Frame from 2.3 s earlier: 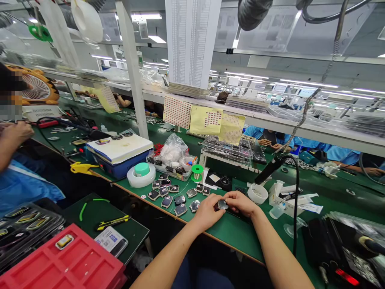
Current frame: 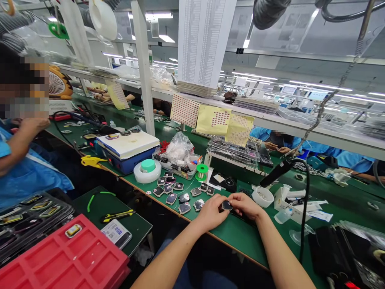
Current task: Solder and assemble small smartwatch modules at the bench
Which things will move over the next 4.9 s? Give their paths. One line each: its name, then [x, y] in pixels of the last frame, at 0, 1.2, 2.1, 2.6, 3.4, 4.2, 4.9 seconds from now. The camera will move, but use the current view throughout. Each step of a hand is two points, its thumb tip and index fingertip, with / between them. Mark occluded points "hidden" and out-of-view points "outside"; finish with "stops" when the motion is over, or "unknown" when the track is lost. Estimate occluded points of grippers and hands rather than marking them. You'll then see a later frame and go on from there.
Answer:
right hand: [228, 202]/[228, 205] [228, 202]/[227, 205] [229, 204]/[228, 205] [230, 203]/[229, 205] [229, 202]/[229, 205] [228, 191]/[226, 203] [229, 190]/[228, 203]

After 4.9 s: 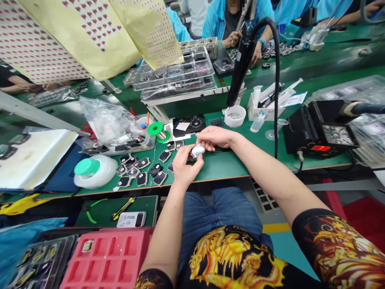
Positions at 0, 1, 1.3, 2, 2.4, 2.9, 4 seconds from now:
thin metal tweezers: hidden [220, 152] [223, 150] [204, 124] [205, 127] stops
right hand: [190, 135]/[198, 147] [217, 155]/[217, 151] [217, 152]/[217, 150] [200, 121]/[207, 119] [203, 130]/[203, 132] [206, 135]/[205, 136] [207, 136]/[206, 138]

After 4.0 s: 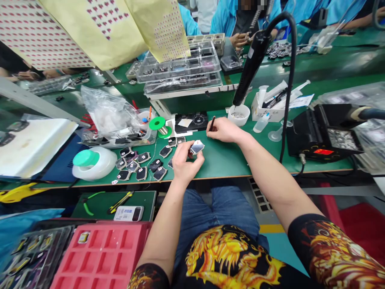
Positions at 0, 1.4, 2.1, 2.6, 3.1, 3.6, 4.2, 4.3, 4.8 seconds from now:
smartwatch module with black screen: [197, 147] [191, 143] [179, 140] stops
thin metal tweezers: [212, 125] [211, 123] [205, 142] stops
left hand: [199, 152]/[198, 144] [194, 148]/[190, 140] [185, 145]/[178, 137] stops
right hand: [210, 134]/[209, 136] [205, 130]/[206, 132] [192, 143]/[189, 141] stops

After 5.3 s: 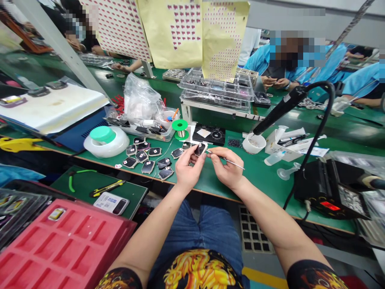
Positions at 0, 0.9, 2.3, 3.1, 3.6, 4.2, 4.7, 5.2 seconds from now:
smartwatch module with black screen: [201, 149] [202, 153] [210, 158] [209, 161] [208, 161] [207, 159] [204, 159] [207, 160]
thin metal tweezers: [226, 159] [221, 146] hidden hidden hidden hidden hidden hidden
left hand: [204, 155]/[199, 146] [204, 158]/[202, 150] [211, 163]/[211, 154] [213, 164]/[213, 157] [213, 163]/[212, 159] [210, 161]/[209, 159] [211, 161]/[209, 159] [215, 161]/[210, 157]
right hand: [213, 155]/[211, 154] [218, 151]/[221, 156] [210, 149]/[214, 160] [209, 155]/[213, 164] [212, 149]/[214, 161] [213, 154]/[210, 154] [213, 152]/[210, 154] [209, 153]/[208, 156]

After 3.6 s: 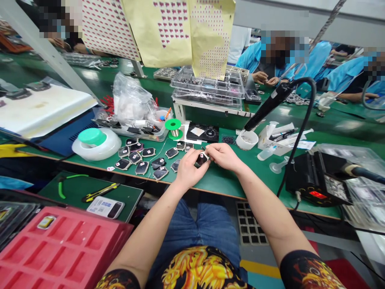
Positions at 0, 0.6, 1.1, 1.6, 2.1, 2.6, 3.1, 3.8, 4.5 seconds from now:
right hand: [205, 147]/[208, 158] [206, 151]/[204, 151] [207, 149]/[204, 151] [202, 151]/[202, 154] [199, 152]/[201, 161] [198, 153]/[202, 161] [200, 154]/[201, 161] [202, 153]/[203, 157] [205, 150]/[205, 153]

